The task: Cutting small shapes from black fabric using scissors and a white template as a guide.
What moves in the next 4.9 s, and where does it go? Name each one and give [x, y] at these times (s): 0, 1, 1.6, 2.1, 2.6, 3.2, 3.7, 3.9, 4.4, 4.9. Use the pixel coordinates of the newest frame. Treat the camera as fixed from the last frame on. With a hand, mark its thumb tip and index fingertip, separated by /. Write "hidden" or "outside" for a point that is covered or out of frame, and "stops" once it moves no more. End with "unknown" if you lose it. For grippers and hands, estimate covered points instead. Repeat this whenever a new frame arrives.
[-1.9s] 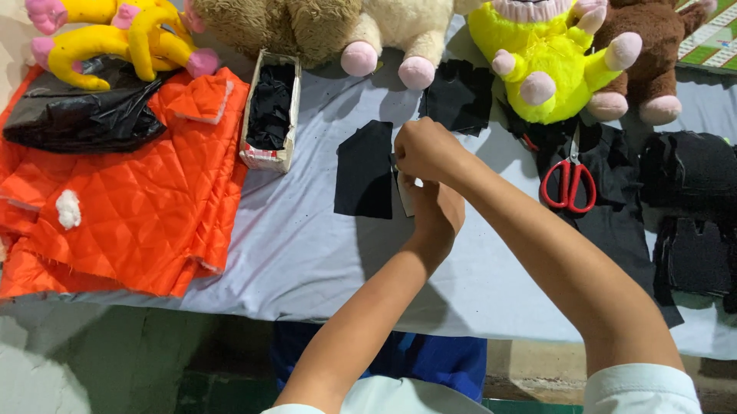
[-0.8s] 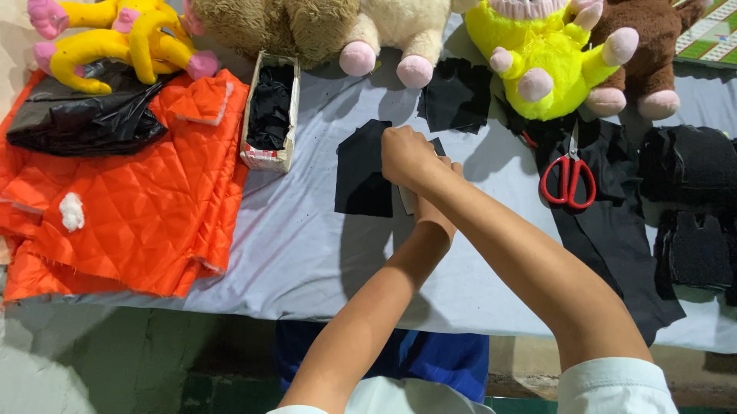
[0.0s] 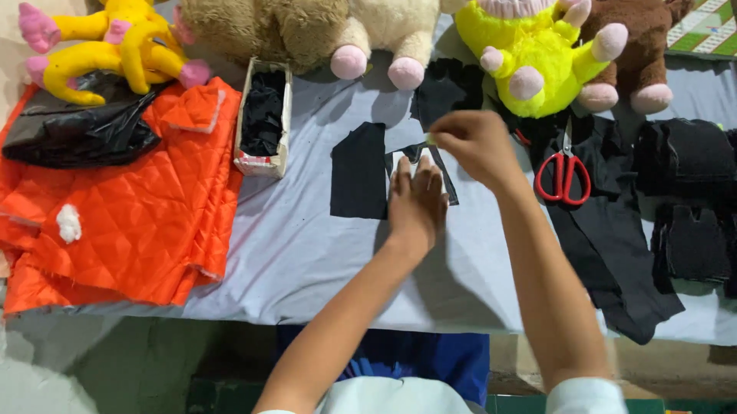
red-handled scissors: [564, 164] [564, 164] [564, 164] [564, 164] [561, 159] [578, 138] [478, 143] [472, 144] [448, 162] [449, 163]
white template: [412, 175] [370, 157] [377, 147] stops
small yellow-green chalk: [430, 138] [483, 147] [447, 164] [394, 137] [405, 136] stops
plain black fabric offcut: [358, 173] [312, 150] [320, 136] stops
left hand: [446, 193]/[434, 170] [343, 145]/[354, 127] [426, 170]/[433, 164] [349, 144]/[353, 138] [404, 160]/[398, 151] [401, 163]/[403, 160] [407, 149]/[414, 148] [428, 169]/[417, 144] [395, 149]/[412, 131] [424, 159]/[428, 133]
right hand: [436, 135]/[427, 127] [478, 154]/[474, 146] [438, 172]/[436, 165] [535, 151]/[542, 143] [551, 179]/[572, 160] [570, 151]/[597, 137] [464, 145]/[473, 127] [454, 144]/[461, 129] [434, 166]/[436, 148] [427, 172]/[436, 149]

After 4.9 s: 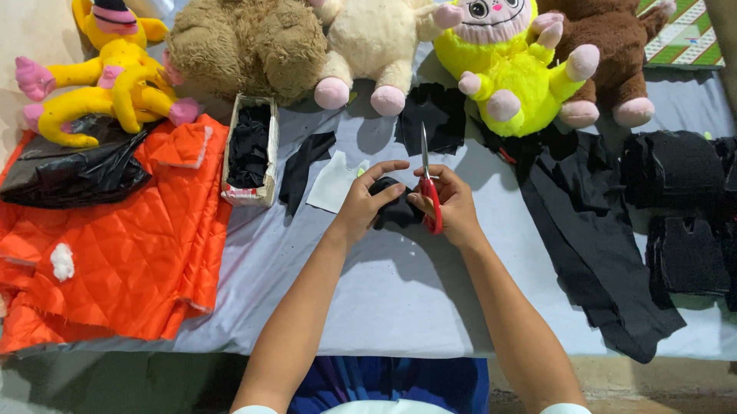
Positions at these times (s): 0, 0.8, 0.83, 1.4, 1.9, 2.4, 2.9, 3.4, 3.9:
red-handled scissors: [430, 186] [437, 181] [436, 183] [434, 183] [433, 192] [422, 201] stops
chalk-marked black fabric square: [395, 202] [397, 198] [397, 198] [395, 186] [380, 178] [379, 170] stops
left hand: [403, 184]/[406, 158] [389, 177]/[402, 164] [389, 177]/[402, 165] [393, 164]/[404, 158] [391, 168]/[384, 151] [392, 168]/[380, 139] [401, 173]/[390, 139] stops
right hand: [408, 196]/[416, 173] [423, 181]/[425, 164] [423, 182]/[424, 165] [425, 180]/[421, 167] [423, 191]/[416, 180] [413, 205]/[402, 198] [406, 207]/[398, 198] stops

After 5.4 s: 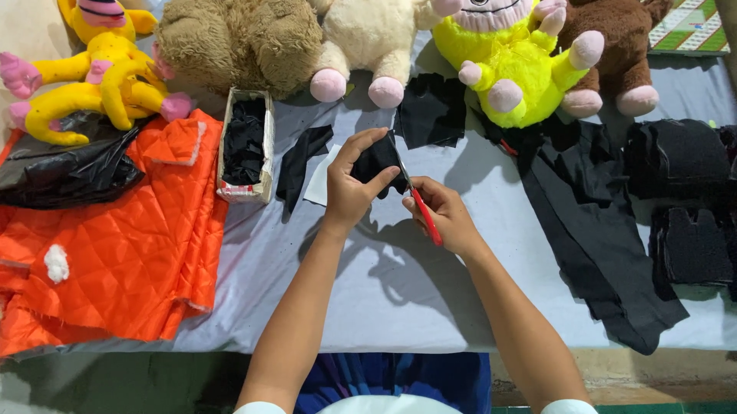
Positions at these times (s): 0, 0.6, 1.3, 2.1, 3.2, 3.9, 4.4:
red-handled scissors: [416, 195] [417, 196] [418, 196] [418, 194] [438, 156] [449, 163] [426, 177]
chalk-marked black fabric square: [378, 163] [377, 164] [383, 164] [383, 163] [396, 175] [390, 169] [390, 193]
left hand: [400, 166]/[385, 130] [398, 166]/[382, 129] [405, 170]/[390, 133] [405, 170]/[391, 132] [418, 185]/[410, 145] [375, 156]/[371, 126] [398, 173]/[400, 136]
right hand: [405, 203]/[398, 191] [407, 200]/[397, 192] [407, 199]/[398, 192] [406, 201]/[399, 192] [414, 159]/[426, 144] [423, 171]/[437, 151] [403, 193]/[410, 169]

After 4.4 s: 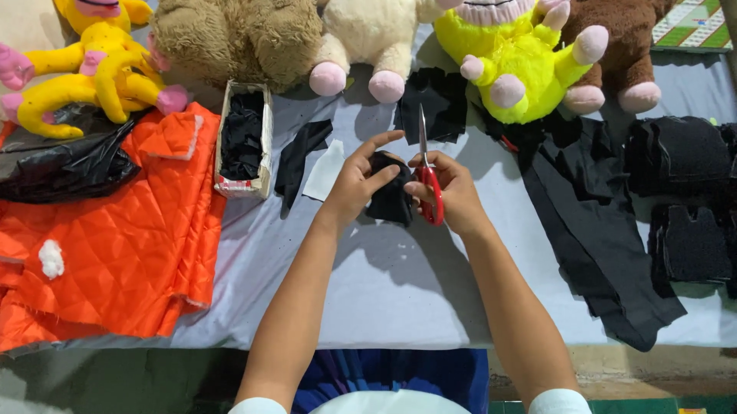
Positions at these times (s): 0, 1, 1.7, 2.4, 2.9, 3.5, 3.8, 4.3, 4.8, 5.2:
red-handled scissors: [427, 175] [448, 166] [445, 165] [428, 183] [408, 198] [408, 193] stops
chalk-marked black fabric square: [390, 191] [394, 173] [397, 171] [353, 142] [343, 133] [344, 135] [341, 133] [345, 135] stops
left hand: [399, 170]/[401, 133] [394, 150]/[394, 166] [395, 158]/[397, 161] [366, 145]/[354, 131] [368, 144]/[345, 119] [375, 145]/[343, 113] [375, 142]/[343, 114] [391, 150]/[348, 118] stops
right hand: [404, 191]/[411, 167] [418, 173]/[434, 155] [419, 168]/[433, 155] [417, 174]/[403, 179] [396, 200]/[394, 208] [395, 195]/[391, 197] stops

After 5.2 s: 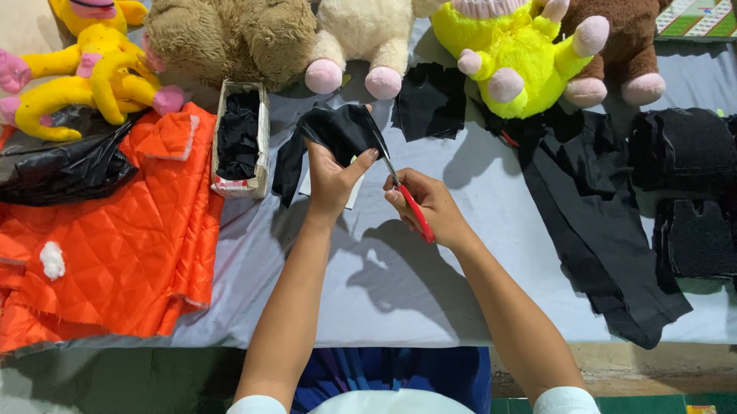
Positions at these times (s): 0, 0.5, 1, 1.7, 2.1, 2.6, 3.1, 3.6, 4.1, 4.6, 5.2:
red-handled scissors: [402, 189] [402, 187] [403, 187] [432, 156] [436, 155] [445, 166] [415, 191] [412, 185] stops
chalk-marked black fabric square: [342, 131] [341, 130] [341, 130] [384, 151] [390, 152] [362, 141] [350, 134] [358, 136] stops
left hand: [385, 145]/[345, 114] [383, 146]/[342, 114] [382, 146]/[342, 116] [404, 175]/[386, 150] [387, 145]/[388, 157] [357, 130]/[361, 121] [372, 141]/[355, 119] [385, 151]/[365, 117] [392, 156]/[372, 122] [392, 159]/[372, 117] [391, 161]/[368, 113]
right hand: [387, 194]/[384, 193] [386, 195]/[384, 194] [387, 195]/[388, 195] [405, 158]/[418, 145] [408, 159]/[422, 143] [430, 162]/[425, 156] [404, 191]/[391, 200] [400, 190]/[390, 184] stops

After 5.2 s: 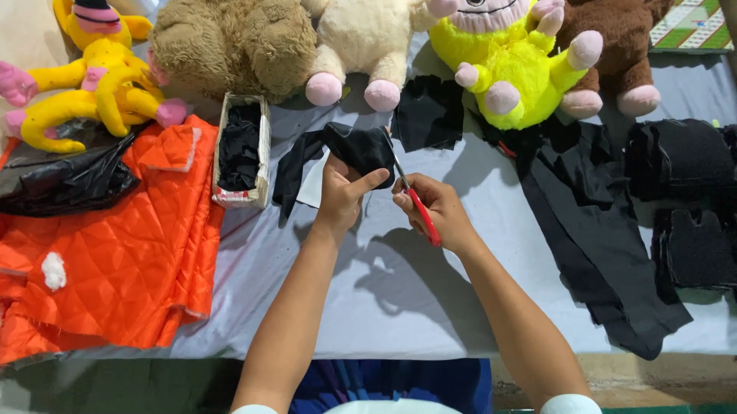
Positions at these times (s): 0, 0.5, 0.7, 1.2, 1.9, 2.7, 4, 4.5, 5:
red-handled scissors: [411, 193] [422, 198] [447, 174] [452, 167] [445, 168] [424, 191] [402, 203] stops
chalk-marked black fabric square: [362, 151] [353, 148] [361, 151] [395, 168] [386, 168] [349, 150] [360, 154] stops
left hand: [389, 174]/[367, 128] [381, 167]/[356, 127] [386, 173]/[371, 130] [402, 186]/[400, 157] [378, 157]/[384, 135] [350, 144]/[336, 128] [362, 149]/[348, 122] stops
right hand: [396, 198]/[394, 196] [407, 200]/[403, 201] [432, 171]/[423, 165] [421, 174]/[436, 154] [415, 180]/[427, 157] [413, 186]/[398, 189] [387, 208]/[383, 206] stops

